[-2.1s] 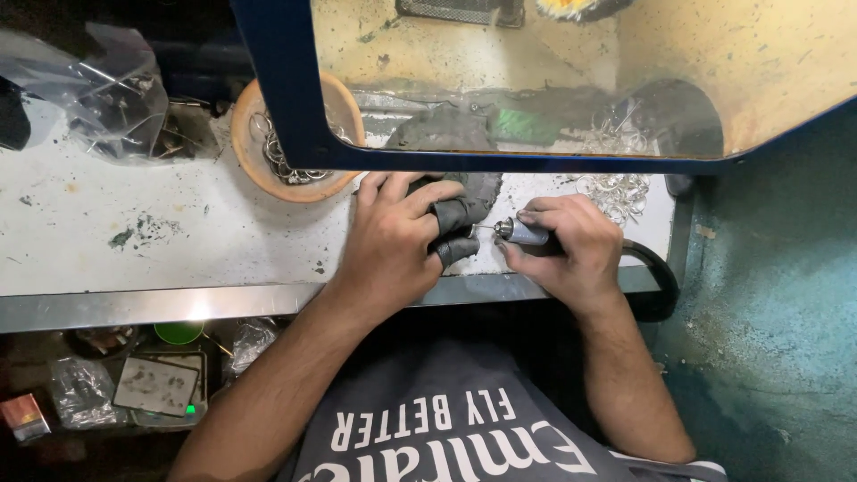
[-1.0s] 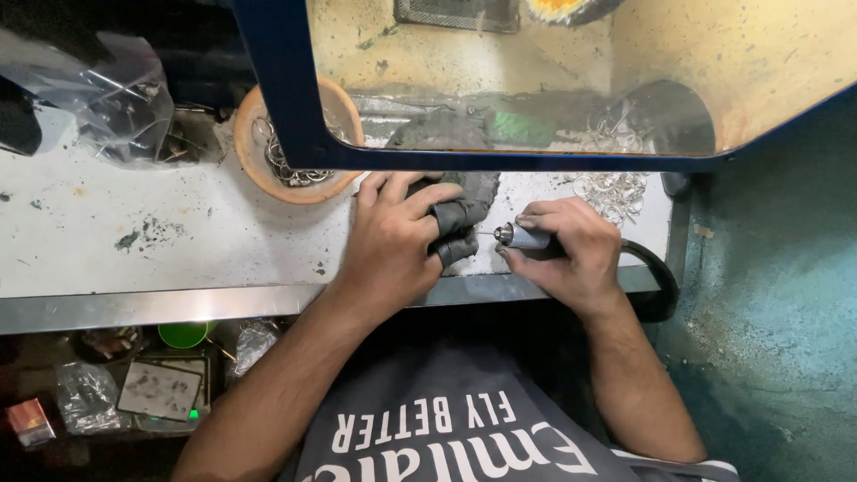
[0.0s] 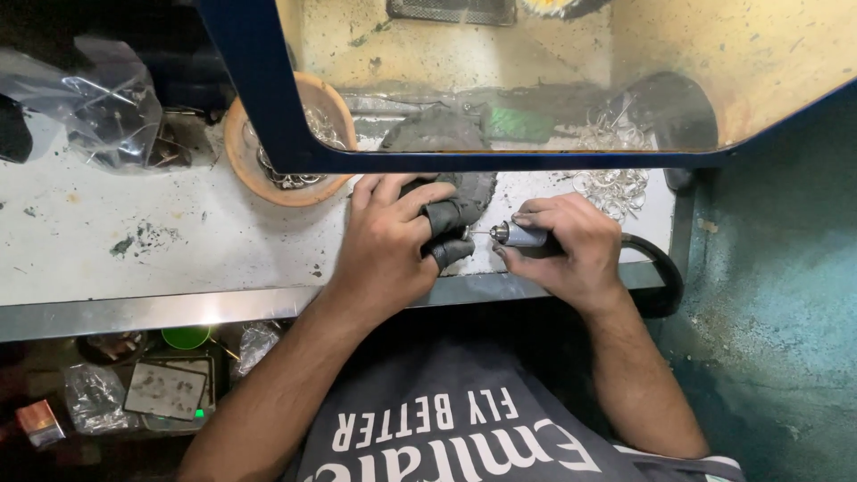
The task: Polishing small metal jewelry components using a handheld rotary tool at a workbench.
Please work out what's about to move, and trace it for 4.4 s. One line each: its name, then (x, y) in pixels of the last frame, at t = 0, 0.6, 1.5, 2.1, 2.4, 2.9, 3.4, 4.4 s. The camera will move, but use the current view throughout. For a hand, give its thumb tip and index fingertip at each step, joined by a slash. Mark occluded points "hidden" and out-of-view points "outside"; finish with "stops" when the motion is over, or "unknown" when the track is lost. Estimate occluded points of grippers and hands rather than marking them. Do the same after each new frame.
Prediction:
left hand: (469, 246)/(449, 223) (472, 246)/(450, 224) (474, 246)/(450, 224) (475, 246)/(451, 223) (475, 247)/(453, 225) (473, 243)/(451, 226) (455, 235)/(446, 228) (443, 234)/(445, 227)

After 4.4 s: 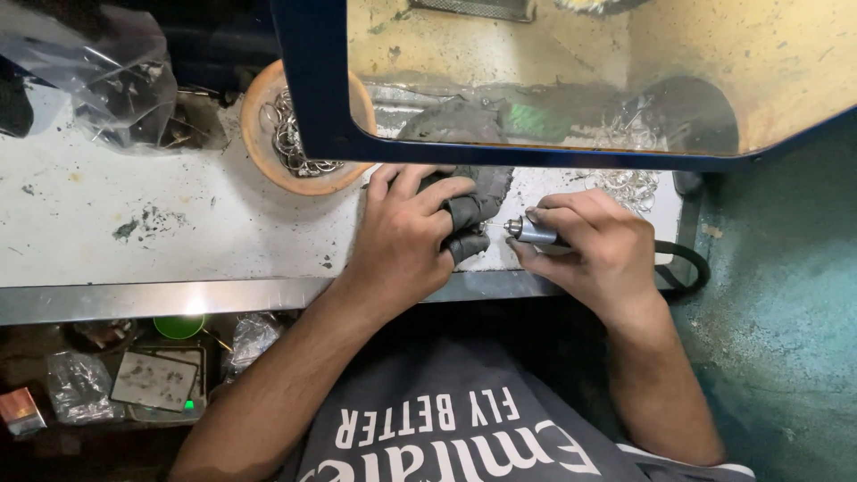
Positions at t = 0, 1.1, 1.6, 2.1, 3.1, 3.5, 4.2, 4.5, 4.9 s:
handheld rotary tool: (542, 234) (582, 241) (585, 243) (584, 244) (537, 199) (534, 187) (493, 198) (470, 214) (539, 189)
small silver ring: (481, 228) (484, 217) (482, 207) (444, 235) hidden hidden (435, 204) (450, 202) (472, 198)
left hand: (457, 229)/(461, 222) (477, 233)/(463, 212) (477, 228)/(462, 213) (458, 264)/(448, 239) (441, 227)/(440, 210) (445, 260)/(430, 226) (430, 259)/(409, 230) (428, 257)/(405, 232) (430, 255)/(410, 238)
right hand: (514, 238)/(533, 212) (552, 232)/(587, 229) (555, 234)/(590, 230) (560, 236)/(593, 233) (499, 217)/(527, 169) (494, 207)/(527, 164) (466, 222)/(479, 163) (444, 231)/(443, 169) (506, 206)/(529, 173)

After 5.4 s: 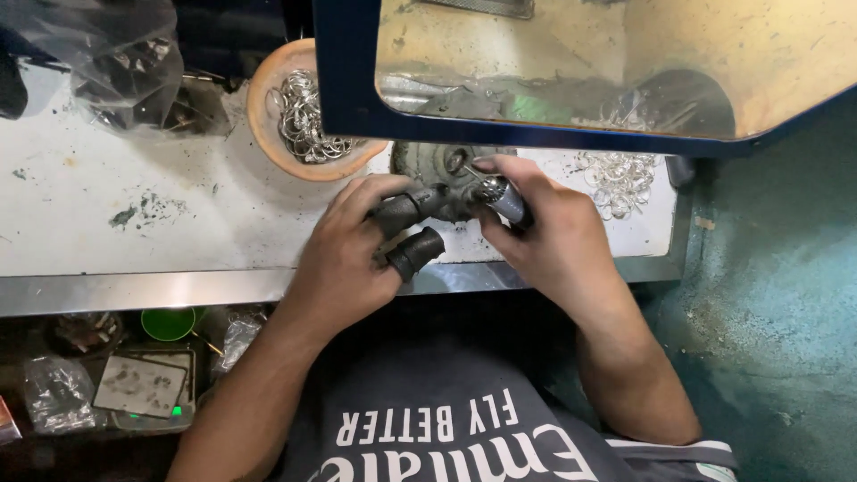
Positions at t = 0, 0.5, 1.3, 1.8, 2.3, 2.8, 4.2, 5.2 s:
handheld rotary tool: (506, 202) (528, 176) (536, 179) (537, 179) (527, 173) (533, 181) (533, 214) (530, 210)
small silver ring: (472, 193) (472, 195) (470, 204) (470, 204) (467, 205) (467, 212) (483, 213) (481, 215)
left hand: (432, 239)/(417, 229) (436, 241)/(419, 208) (454, 238)/(435, 215) (465, 225)/(444, 204) (472, 250)/(450, 219) (465, 226)/(444, 211) (455, 217)/(453, 214) (432, 219)/(442, 218)
right hand: (477, 213)/(479, 157) (492, 199)/(506, 173) (491, 205)/(523, 190) (499, 206)/(531, 148) (490, 208)/(517, 156) (490, 211)/(539, 166) (509, 224)/(530, 204) (512, 220)/(535, 205)

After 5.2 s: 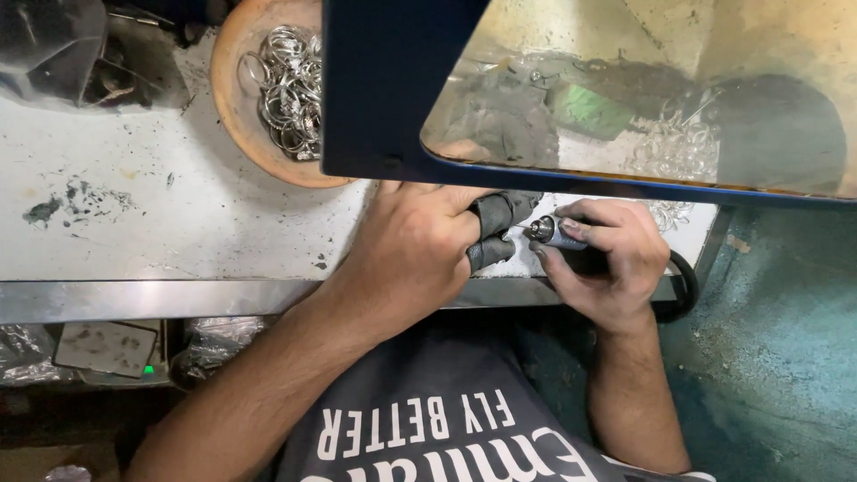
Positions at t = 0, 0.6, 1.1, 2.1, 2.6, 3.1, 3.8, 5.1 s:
handheld rotary tool: (566, 234) (563, 234) (561, 240) (647, 269) (646, 269) (638, 273) (625, 280) hidden
small silver ring: (508, 233) (505, 233) (504, 237) (422, 238) hidden hidden hidden hidden
left hand: (450, 235)/(462, 237) (443, 239)/(460, 238) (476, 233)/(473, 229) (444, 265)/(408, 207) (446, 326)/(419, 290) (431, 304)/(419, 260) (416, 282)/(411, 246) unknown
right hand: (542, 241)/(574, 231) (538, 241)/(571, 232) (534, 246)/(565, 235) (618, 250)/(655, 254) (616, 265)/(662, 257) (613, 268)/(658, 257) (591, 274)/(630, 266) (605, 449)/(591, 395)

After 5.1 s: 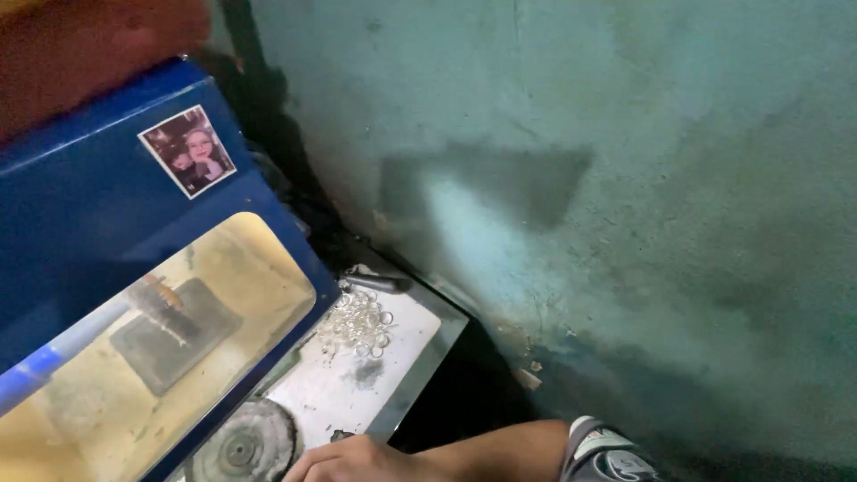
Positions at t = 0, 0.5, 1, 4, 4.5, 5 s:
handheld rotary tool: hidden outside (337, 380) (299, 304) stops
right hand: outside outside/(350, 481) (428, 361)/(408, 351) unknown

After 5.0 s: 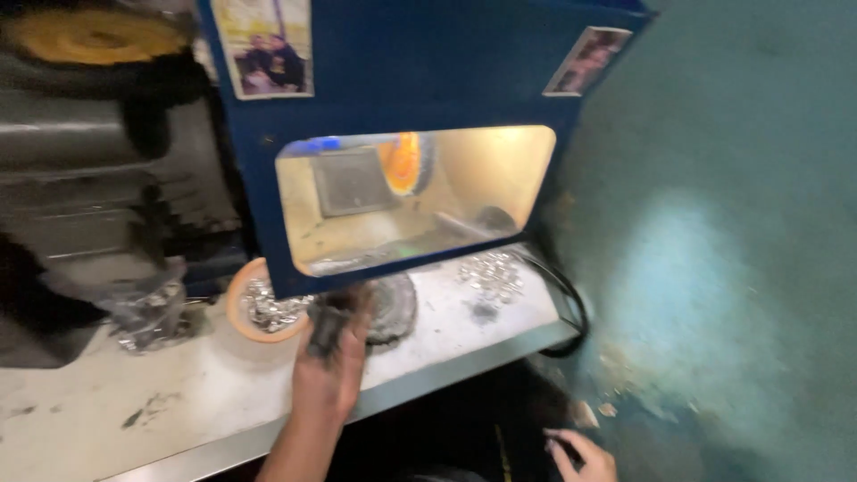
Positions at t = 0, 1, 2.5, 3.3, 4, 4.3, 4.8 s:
pile of shiny silver rings: (490, 276) (490, 276) (493, 294) (491, 284) (490, 294) (487, 293) (477, 295)
left hand: (326, 317)/(338, 296) (432, 363)/(430, 346) (465, 296)/(471, 278) (477, 289)/(482, 254) (465, 308)/(455, 286) (470, 351)/(455, 299) (412, 385)/(398, 338)
right hand: (546, 429)/(542, 419) (503, 324)/(501, 316) (490, 314)/(499, 276) (494, 299)/(504, 274) (501, 299)/(504, 274) (490, 309)/(494, 276) (485, 271)/(475, 257)

